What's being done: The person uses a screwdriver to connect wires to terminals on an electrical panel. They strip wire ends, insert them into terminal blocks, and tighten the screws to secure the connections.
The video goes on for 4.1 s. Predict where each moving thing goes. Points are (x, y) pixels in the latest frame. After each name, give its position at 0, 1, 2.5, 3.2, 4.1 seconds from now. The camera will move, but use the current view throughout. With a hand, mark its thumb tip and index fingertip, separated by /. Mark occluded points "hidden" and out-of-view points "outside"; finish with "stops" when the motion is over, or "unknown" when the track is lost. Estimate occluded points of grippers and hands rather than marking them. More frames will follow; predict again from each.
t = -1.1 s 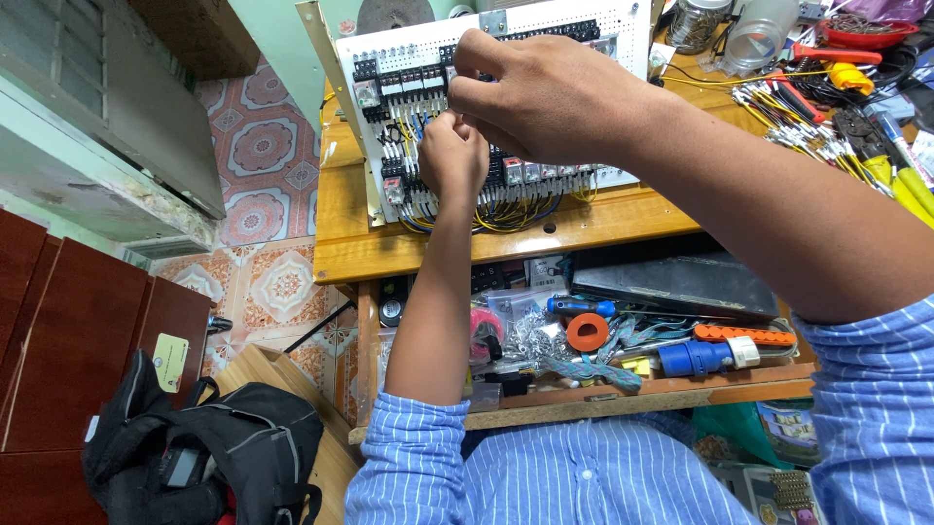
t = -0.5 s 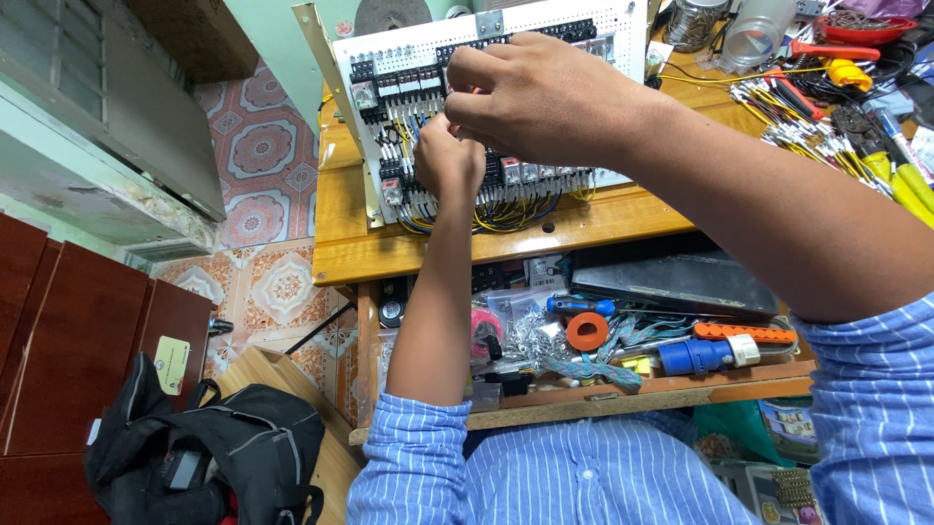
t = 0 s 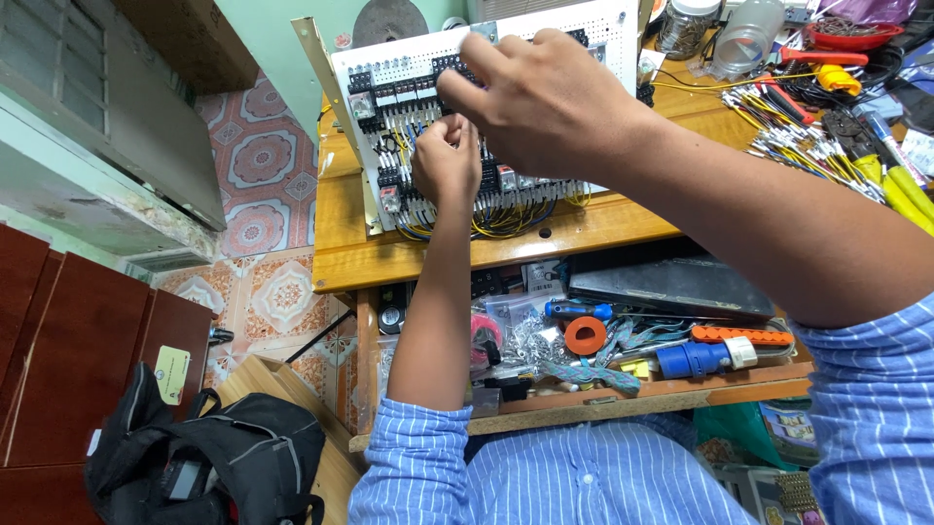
orange and blue screwdriver: hidden hidden (504, 163) (498, 174) (494, 191)
left hand: (469, 121)/(473, 127) (464, 134)/(463, 127) (476, 145)/(468, 151) (475, 149)/(469, 153) (477, 158)/(469, 158)
right hand: (479, 110)/(465, 87) (459, 140)/(474, 118) (496, 168)/(534, 157) (496, 176)/(518, 171) (495, 213)/(491, 200)

